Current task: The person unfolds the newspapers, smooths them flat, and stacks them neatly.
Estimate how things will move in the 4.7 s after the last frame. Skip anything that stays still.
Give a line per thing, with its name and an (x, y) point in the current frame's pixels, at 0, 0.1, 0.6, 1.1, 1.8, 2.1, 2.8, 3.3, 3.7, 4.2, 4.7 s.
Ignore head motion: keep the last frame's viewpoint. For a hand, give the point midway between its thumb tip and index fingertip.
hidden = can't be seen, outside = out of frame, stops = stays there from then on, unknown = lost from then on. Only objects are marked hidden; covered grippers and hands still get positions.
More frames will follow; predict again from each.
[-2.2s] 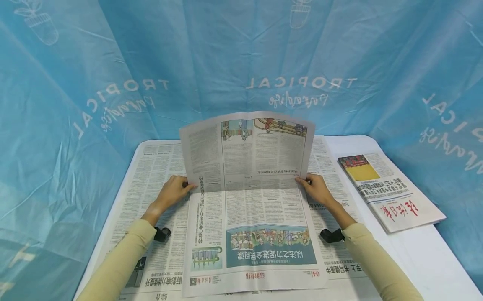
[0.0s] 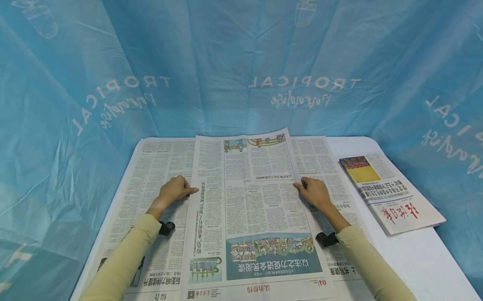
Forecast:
left hand: (192, 194) (192, 194) (192, 193) (193, 193) (193, 193) (193, 192) (260, 182) (294, 188) stops
right hand: (301, 188) (301, 188) (303, 193) (304, 209) (310, 227) stops

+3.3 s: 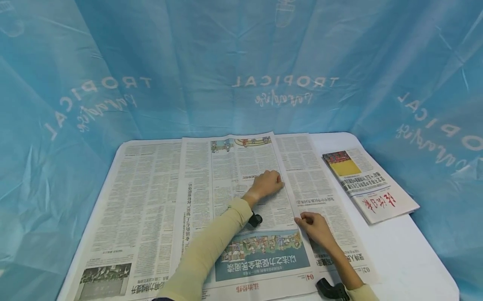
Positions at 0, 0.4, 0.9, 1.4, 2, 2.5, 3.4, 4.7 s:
left hand: (281, 185) (286, 184) (287, 185) (284, 184) (282, 184) (282, 185) (278, 183) (207, 187)
right hand: (296, 222) (297, 223) (297, 223) (297, 223) (296, 222) (294, 204) stops

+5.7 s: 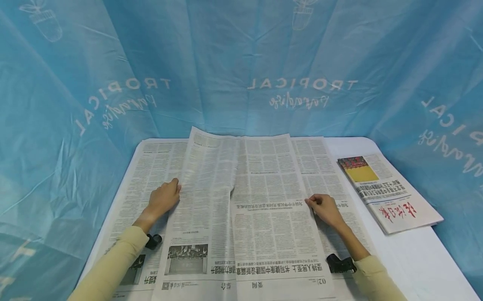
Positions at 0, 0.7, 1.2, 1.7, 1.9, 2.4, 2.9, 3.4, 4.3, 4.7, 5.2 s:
Chinese newspaper: (230, 205) (209, 205) (209, 205) (212, 205) (214, 204) (223, 204) (230, 202) (233, 201) stops
left hand: (179, 188) (156, 191) (139, 194) (137, 194) (135, 194) (130, 192) (121, 196) (125, 198) (125, 201) (125, 203) (125, 205)
right hand: (308, 204) (316, 203) (324, 202) (327, 203) (328, 202) (337, 202) (344, 202) (347, 203) (351, 202) stops

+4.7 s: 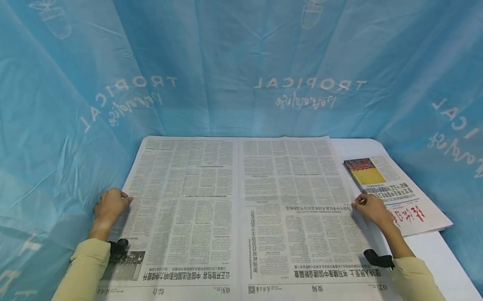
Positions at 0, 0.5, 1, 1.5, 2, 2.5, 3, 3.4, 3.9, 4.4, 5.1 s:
left hand: (128, 200) (129, 203) (128, 198) (127, 199) (127, 198) (137, 194) (174, 179) (200, 174) (231, 175) (249, 185) (266, 188)
right hand: (357, 206) (357, 206) (358, 207) (358, 207) (358, 207) (359, 208) (368, 202) (378, 209) (383, 215) (386, 215) (379, 219)

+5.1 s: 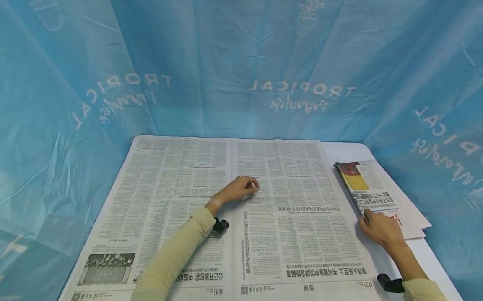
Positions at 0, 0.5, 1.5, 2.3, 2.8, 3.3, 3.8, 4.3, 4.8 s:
folded newspaper with red masthead and yellow photo: (379, 198) (367, 203) (329, 205) (305, 208) (291, 211) (290, 212) (282, 212) (271, 214) (264, 212)
left hand: (260, 189) (264, 192) (265, 194) (265, 192) (264, 193) (261, 191) (255, 191) (246, 193) (238, 193)
right hand: (366, 219) (352, 222) (312, 223) (285, 228) (270, 232) (266, 234) (268, 225) (277, 221) (283, 222)

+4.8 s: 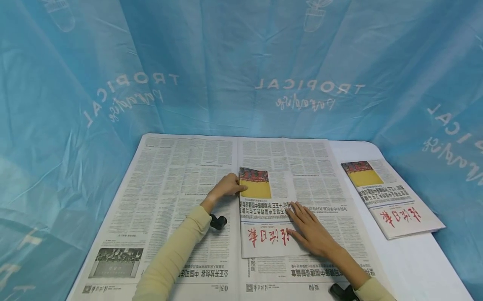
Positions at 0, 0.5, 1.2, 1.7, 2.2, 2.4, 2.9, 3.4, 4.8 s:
left hand: (244, 191) (241, 190) (244, 176) stops

